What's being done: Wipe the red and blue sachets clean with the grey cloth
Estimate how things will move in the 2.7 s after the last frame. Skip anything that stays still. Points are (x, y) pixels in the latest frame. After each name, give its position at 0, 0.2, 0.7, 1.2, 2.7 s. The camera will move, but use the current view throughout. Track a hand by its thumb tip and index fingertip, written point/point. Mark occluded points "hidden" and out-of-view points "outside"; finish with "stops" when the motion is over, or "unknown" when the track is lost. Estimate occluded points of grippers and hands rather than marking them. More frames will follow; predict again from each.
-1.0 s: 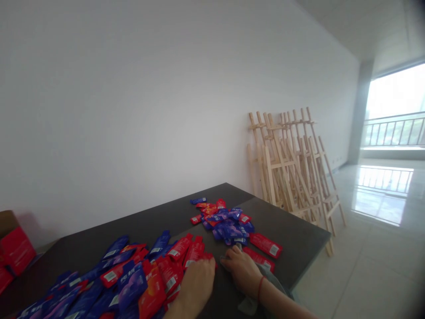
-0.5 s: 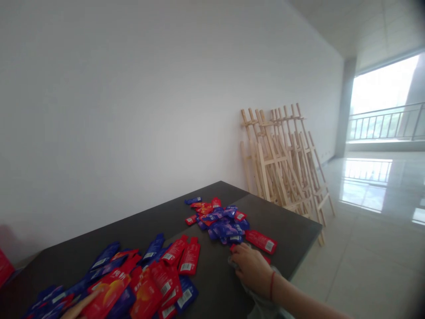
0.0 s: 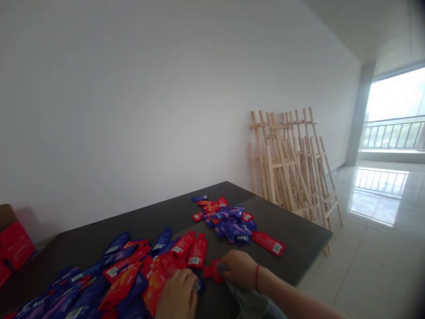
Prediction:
grey cloth: (251, 301) (259, 292) (265, 295) (253, 291) (252, 288)
left hand: (188, 288)/(196, 282) (217, 285)/(219, 268) (225, 289)/(234, 281) (233, 304)/(239, 288) (221, 299)/(221, 296)
right hand: (228, 270)/(225, 269) (236, 259)/(230, 257) (238, 271)/(226, 270) (220, 264)/(210, 261) (218, 255)/(215, 256)

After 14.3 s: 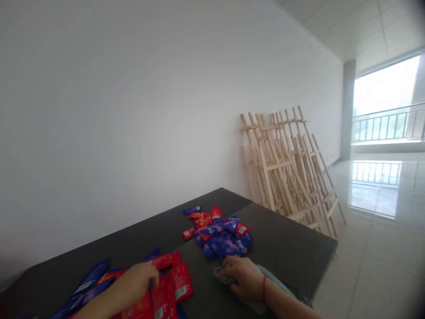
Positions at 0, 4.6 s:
right hand: (233, 288)/(217, 278) (241, 289)/(226, 281)

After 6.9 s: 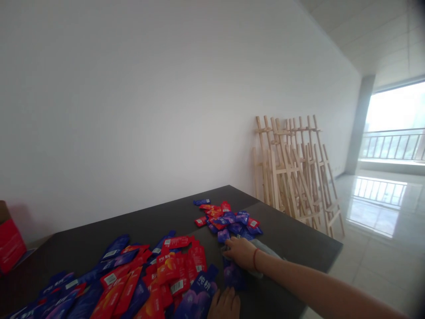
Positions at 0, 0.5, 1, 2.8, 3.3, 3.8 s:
grey cloth: (262, 255) (277, 266) (275, 264) (280, 271) (279, 270) (284, 266)
blue sachet: (232, 273) (231, 267) (228, 269) (237, 273) (237, 281) hidden
right hand: (232, 258)/(226, 257) (247, 298)/(236, 299) (245, 264)/(233, 256) (239, 295)/(231, 293) (240, 289)/(230, 284) (260, 264)/(244, 255)

